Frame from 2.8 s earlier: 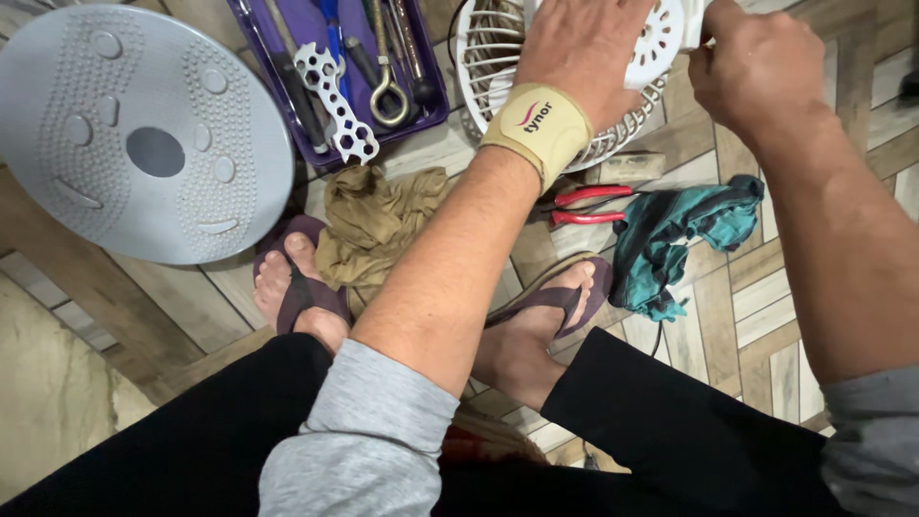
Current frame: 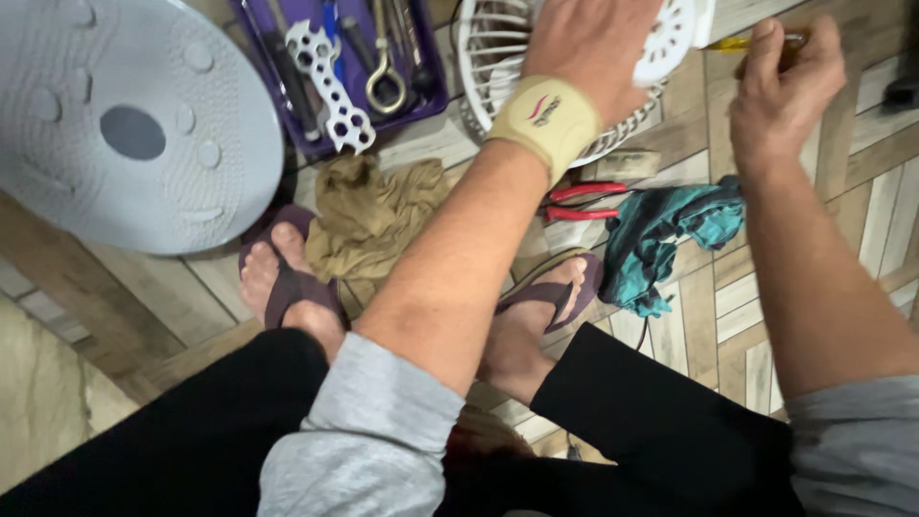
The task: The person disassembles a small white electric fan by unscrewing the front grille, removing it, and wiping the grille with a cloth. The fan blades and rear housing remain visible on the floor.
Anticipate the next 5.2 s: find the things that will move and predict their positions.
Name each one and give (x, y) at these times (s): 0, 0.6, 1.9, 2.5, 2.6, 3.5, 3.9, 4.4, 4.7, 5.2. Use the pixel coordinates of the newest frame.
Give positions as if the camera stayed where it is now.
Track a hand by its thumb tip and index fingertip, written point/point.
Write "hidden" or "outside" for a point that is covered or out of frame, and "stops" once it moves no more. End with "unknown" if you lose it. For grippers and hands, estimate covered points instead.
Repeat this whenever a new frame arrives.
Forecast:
small white electric fan: (574, 60) (641, 6) (684, 6) (684, 7) (684, 6) (668, 14) (667, 16) (664, 20) (660, 23) (657, 21)
yellow-handled screwdriver: (750, 43) (736, 38) (712, 50) (721, 49) (719, 49) (721, 44) (724, 43) (679, 68) (699, 56) (712, 39)
left hand: (633, 75)/outside (667, 77)/outside (680, 75)/outside (679, 78)/outside (680, 78)/outside (666, 83)/outside stops
right hand: (769, 31)/(768, 54) (790, 23)/(773, 29) (740, 42)/(746, 43) (761, 31)/(762, 37) (760, 27)/(761, 36) (750, 23)/(764, 26) (748, 25)/(766, 29) (710, 55)/(712, 65) (723, 38)/(734, 47) (728, 27)/(749, 28)

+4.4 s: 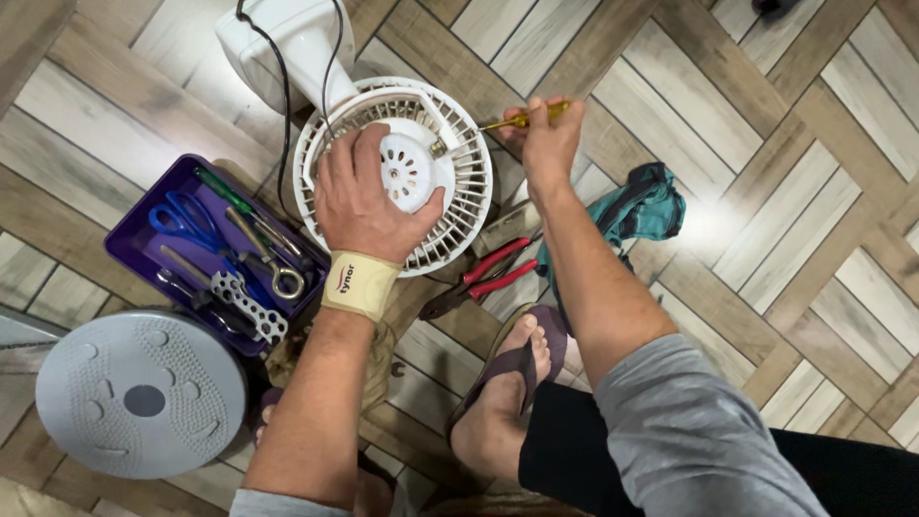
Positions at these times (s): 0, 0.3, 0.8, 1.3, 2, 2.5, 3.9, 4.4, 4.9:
small white electric fan: (391, 165) (392, 166) (388, 167) (385, 173) (389, 177) (381, 181) (396, 180) (401, 179) (348, 207)
yellow-handled screwdriver: (518, 121) (518, 111) (494, 112) (470, 142) (461, 155) (456, 160) (550, 110) (507, 157) hidden
left hand: (435, 188)/(383, 125) (435, 188)/(384, 127) (434, 189)/(380, 128) (435, 199)/(378, 131) (437, 202)/(381, 137) (433, 199)/(376, 135) (441, 210)/(390, 139) (437, 208)/(379, 136) (404, 273)/(318, 246)
right hand: (535, 99)/(546, 102) (526, 90)/(542, 89) (500, 97)/(514, 91) (474, 141)/(484, 132) (471, 182)/(472, 170) (468, 180)/(468, 167) (562, 106)/(562, 103) (492, 151)/(489, 155) (427, 134)/(431, 122)

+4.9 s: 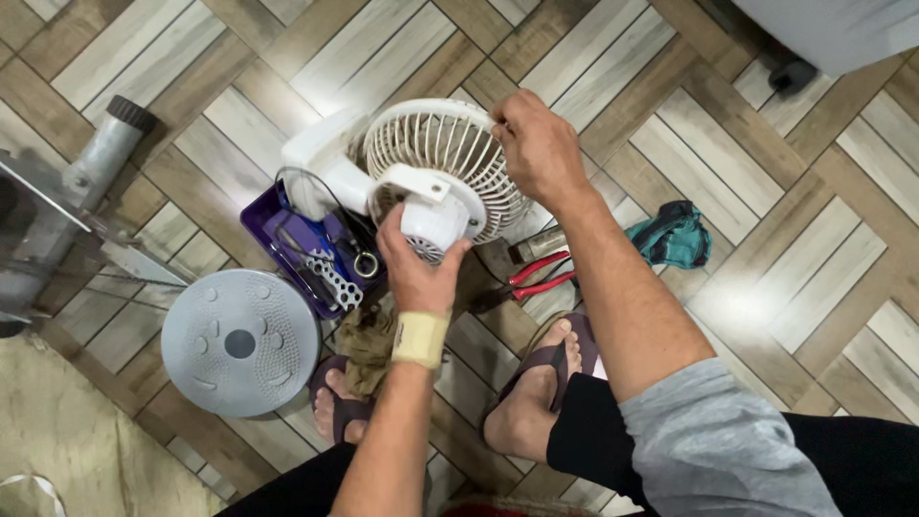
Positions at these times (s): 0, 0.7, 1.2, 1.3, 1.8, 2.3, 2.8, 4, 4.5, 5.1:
small white electric fan: (428, 180) (431, 201) (462, 202) (462, 196) (450, 207) (446, 203) (445, 203) (459, 204) (461, 207) (440, 205)
yellow-handled screwdriver: hidden hidden (545, 137) (521, 144) (465, 141) (473, 147) (472, 152) (462, 156) (455, 161) (447, 166)
left hand: (464, 243)/(400, 209) (416, 161)/(405, 140) (453, 161)/(433, 151) (449, 156)/(426, 136) (436, 182)/(437, 137) (438, 183)/(438, 139) (438, 181)/(438, 139) (453, 179)/(452, 141) (447, 181)/(446, 140) (413, 163)/(421, 132)
right hand: (498, 127)/(502, 118) (481, 149)/(485, 125) (543, 141)/(549, 121) (531, 137)/(541, 118) (486, 124)/(496, 117) (487, 130)/(497, 126) (487, 134)/(494, 133) (481, 151)/(478, 143) (470, 143)/(465, 134) (461, 178)/(446, 165)

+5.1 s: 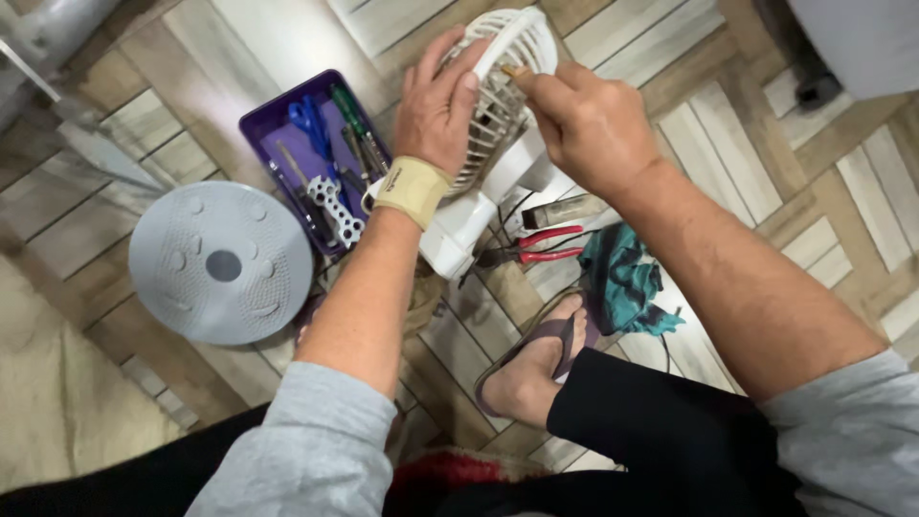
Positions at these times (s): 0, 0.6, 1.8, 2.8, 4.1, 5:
small white electric fan: (487, 126) (479, 124) (477, 129) (467, 134) (474, 136) (480, 121)
yellow-handled screwdriver: (517, 73) (496, 75) (483, 63) (460, 92) (500, 113) (490, 85)
left hand: (468, 70)/(480, 35) (469, 73)/(467, 39) (457, 68)/(456, 38) (442, 81)/(435, 59) (449, 95)/(447, 75) (459, 92)/(457, 69)
right hand: (529, 91)/(517, 71) (516, 109)/(501, 80) (515, 83)/(500, 74) (492, 136)/(466, 92) (515, 129)/(501, 104) (516, 92)/(505, 79)

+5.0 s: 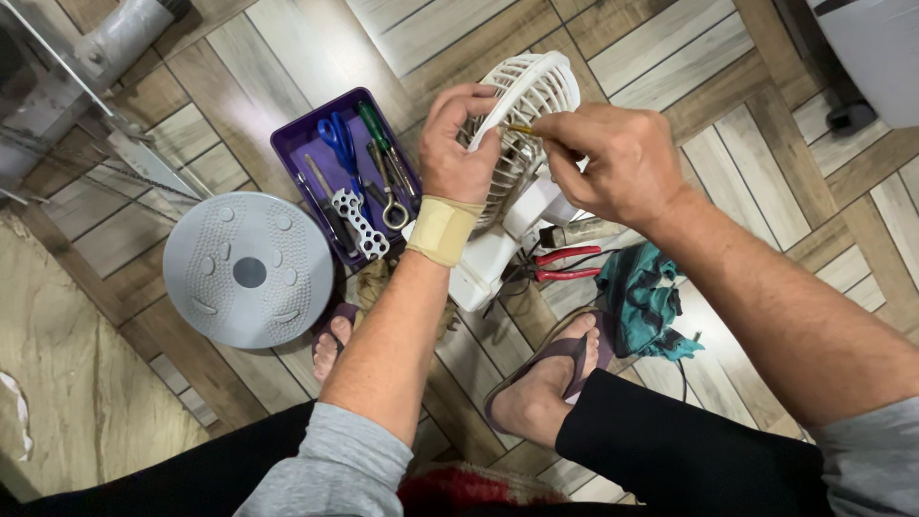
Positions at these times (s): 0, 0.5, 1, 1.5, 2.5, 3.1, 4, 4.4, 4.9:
small white electric fan: (511, 158) (515, 176) (499, 171) (559, 205) (546, 161) (557, 181) (581, 198) stops
yellow-handled screwdriver: (528, 129) (505, 133) (485, 137) (496, 176) (604, 131) (599, 162) (650, 186) (662, 210) (649, 212)
left hand: (494, 129)/(494, 108) (507, 140)/(508, 110) (475, 139)/(475, 106) (492, 196)/(484, 170) (517, 144)/(516, 130) (563, 147)/(576, 125) (602, 178)/(624, 157) (622, 201)/(633, 174) (615, 204)/(623, 187)
right hand: (553, 138)/(543, 126) (540, 122)/(539, 115) (511, 160)/(494, 142) (524, 197)/(502, 175) (622, 145)/(621, 126) (608, 186)/(607, 172) (644, 197)/(656, 175) (636, 210)/(654, 203) (638, 213)/(646, 203)

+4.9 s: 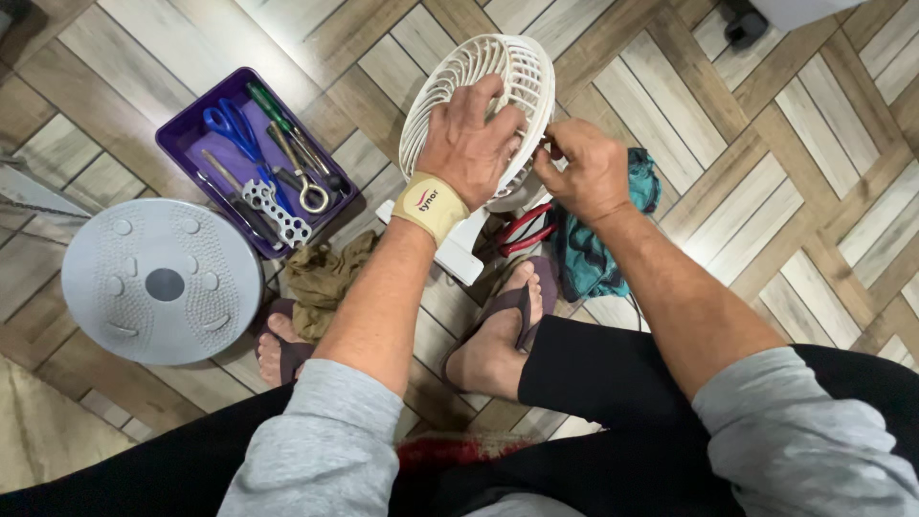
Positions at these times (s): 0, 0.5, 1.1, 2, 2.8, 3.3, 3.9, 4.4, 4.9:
small white electric fan: (475, 138) (476, 132) (478, 141) (469, 115) (430, 32) (440, 40) (390, 86) (378, 134) (372, 134)
yellow-handled screwdriver: (551, 145) (546, 144) (544, 160) (546, 67) (502, 11) hidden hidden hidden hidden
left hand: (515, 144)/(518, 124) (500, 152)/(509, 127) (499, 150)/(504, 128) (461, 147)/(449, 104) (427, 121)/(411, 74) (430, 161)/(399, 114) (339, 82)/(284, 25) (306, 90)/(301, 45) (310, 89)/(307, 51)
right hand: (541, 149)/(546, 136) (538, 156)/(539, 140) (535, 158)/(539, 147) (501, 65)/(520, 74) (469, 8)/outside (459, 83)/(486, 35) (392, 166)/(409, 109) (369, 256)/(360, 218) (419, 93)/(405, 72)

